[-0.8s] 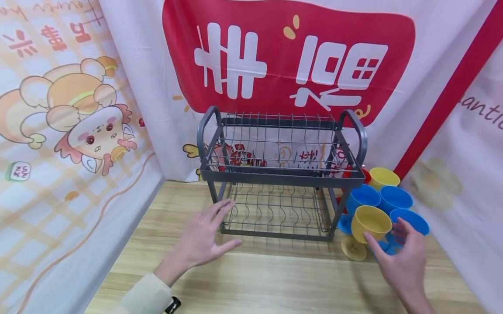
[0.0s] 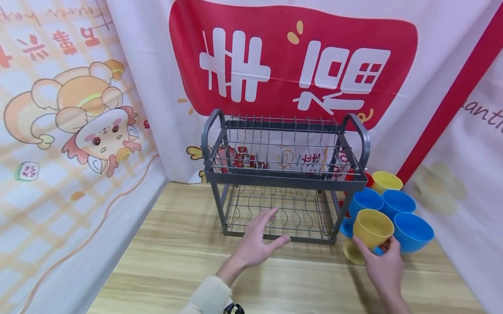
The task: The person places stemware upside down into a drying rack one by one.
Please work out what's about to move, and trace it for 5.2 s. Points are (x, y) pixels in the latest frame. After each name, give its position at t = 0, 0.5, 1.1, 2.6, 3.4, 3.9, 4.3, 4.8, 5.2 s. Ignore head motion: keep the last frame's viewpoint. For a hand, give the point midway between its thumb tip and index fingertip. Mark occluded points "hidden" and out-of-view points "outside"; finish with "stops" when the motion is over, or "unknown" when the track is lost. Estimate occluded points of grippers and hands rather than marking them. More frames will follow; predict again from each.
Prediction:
yellow plastic goblet: (369, 233) (369, 233) (363, 233) (295, 230) (299, 224) (301, 231) (295, 234) (301, 234) (313, 234)
left hand: (281, 222) (307, 229) (297, 228) (276, 229) (279, 225) (284, 235) (285, 241) (272, 229) (201, 183)
right hand: (370, 232) (369, 229) (359, 229) (280, 233) (292, 225) (296, 228) (289, 233) (293, 232) (305, 231)

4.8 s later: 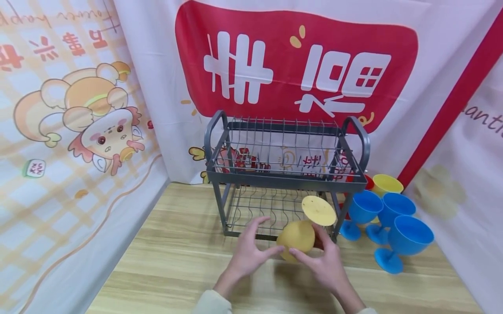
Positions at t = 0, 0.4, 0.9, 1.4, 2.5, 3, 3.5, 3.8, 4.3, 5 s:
yellow plastic goblet: (301, 235) (313, 234) (318, 235) (349, 237) (412, 158) (377, 137) (354, 128) (346, 121) (330, 130) (330, 134)
left hand: (272, 229) (203, 183) (208, 147) stops
right hand: (293, 233) (305, 232) (311, 231) (340, 232) (399, 160) (367, 136) (344, 127) (338, 121) (323, 133) (322, 137)

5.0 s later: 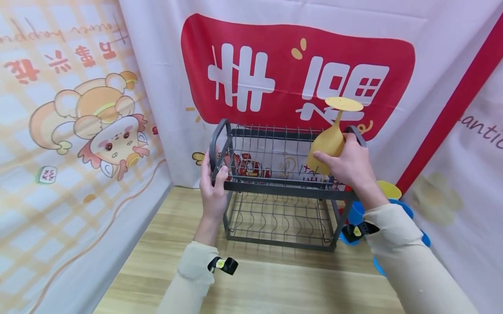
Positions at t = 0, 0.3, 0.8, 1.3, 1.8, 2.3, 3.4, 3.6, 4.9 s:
blue plastic goblet: (395, 249) (395, 249) (395, 249) (395, 249) (395, 249) (395, 249) (400, 242) (399, 242) (354, 239)
right hand: (323, 145) (324, 144) (325, 141) (331, 138) (365, 154) (408, 204) (403, 240) (400, 238) (352, 236)

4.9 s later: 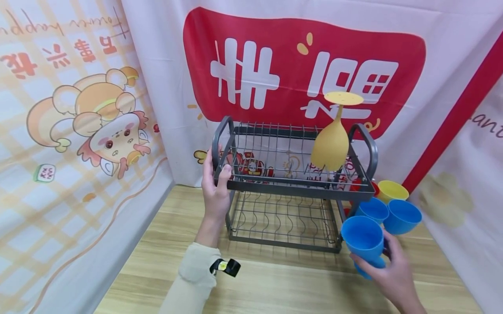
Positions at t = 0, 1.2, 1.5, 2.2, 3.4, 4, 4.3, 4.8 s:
blue plastic goblet: (365, 243) (318, 235) (316, 232) (304, 235) (313, 233) (307, 243) (308, 244) (317, 244)
left hand: (218, 155) (212, 166) (218, 194) (287, 221) (292, 236) (298, 247) (297, 247) (275, 227)
right hand: (359, 238) (307, 232) (302, 230) (290, 236) (306, 236) (298, 242) (298, 242) (305, 239)

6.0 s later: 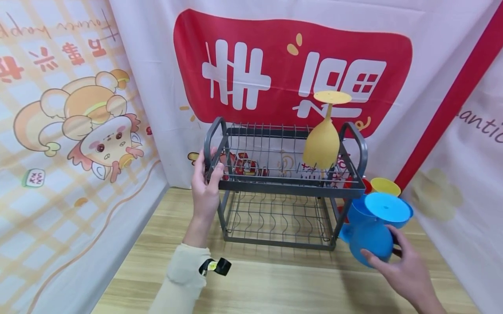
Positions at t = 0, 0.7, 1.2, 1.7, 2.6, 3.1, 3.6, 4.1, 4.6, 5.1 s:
blue plastic goblet: (375, 236) (402, 178) (383, 146) (328, 130) (281, 133) (281, 139) stops
right hand: (370, 234) (395, 180) (373, 150) (321, 133) (278, 132) (278, 139) (279, 139) (286, 137) (329, 152) (383, 177)

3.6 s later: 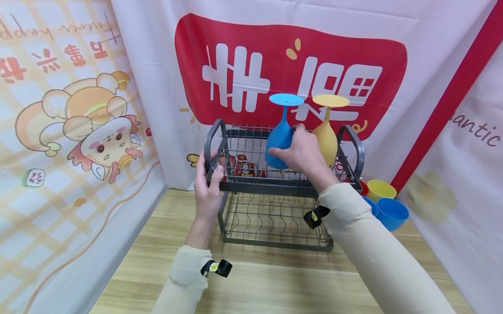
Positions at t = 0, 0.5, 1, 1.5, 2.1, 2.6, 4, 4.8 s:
blue plastic goblet: (372, 207) (372, 207) (372, 207) (372, 207) (372, 207) (372, 207) (355, 216) (354, 232)
right hand: (279, 140) (285, 138) (327, 153) (380, 178) (373, 210) (364, 219) (356, 215) (355, 229)

